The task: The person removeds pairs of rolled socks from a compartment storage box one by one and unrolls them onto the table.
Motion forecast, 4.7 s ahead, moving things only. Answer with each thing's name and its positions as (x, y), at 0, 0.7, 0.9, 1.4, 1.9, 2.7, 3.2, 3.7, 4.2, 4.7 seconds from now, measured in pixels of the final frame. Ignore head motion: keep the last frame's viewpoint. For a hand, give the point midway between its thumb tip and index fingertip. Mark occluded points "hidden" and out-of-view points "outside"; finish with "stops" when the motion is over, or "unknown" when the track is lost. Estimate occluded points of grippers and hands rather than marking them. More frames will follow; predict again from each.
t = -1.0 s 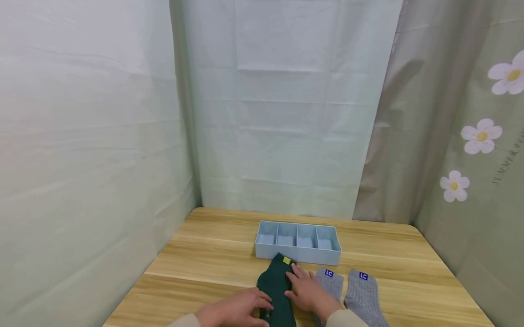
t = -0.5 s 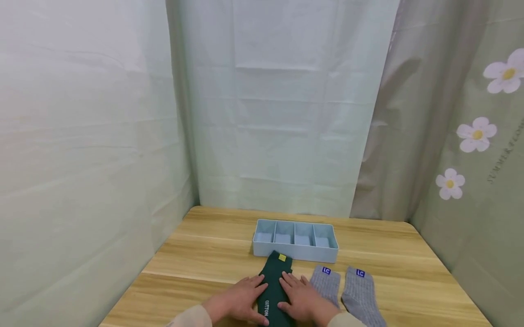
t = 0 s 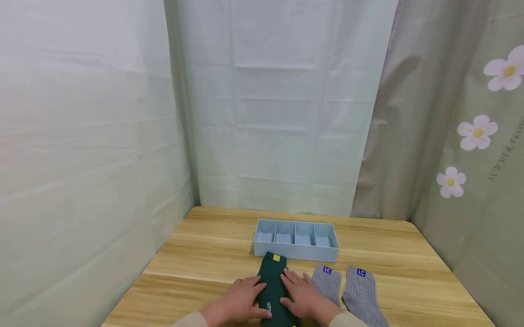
dark green sock with yellow tag: (273, 290) (271, 291) (270, 291) (271, 291) (271, 291) (269, 291) (267, 292) (266, 292) (264, 293) (253, 293)
left hand: (260, 299) (244, 283) (244, 286) (246, 288) (247, 286) (246, 279) (241, 278) (243, 282) (242, 284) (228, 283)

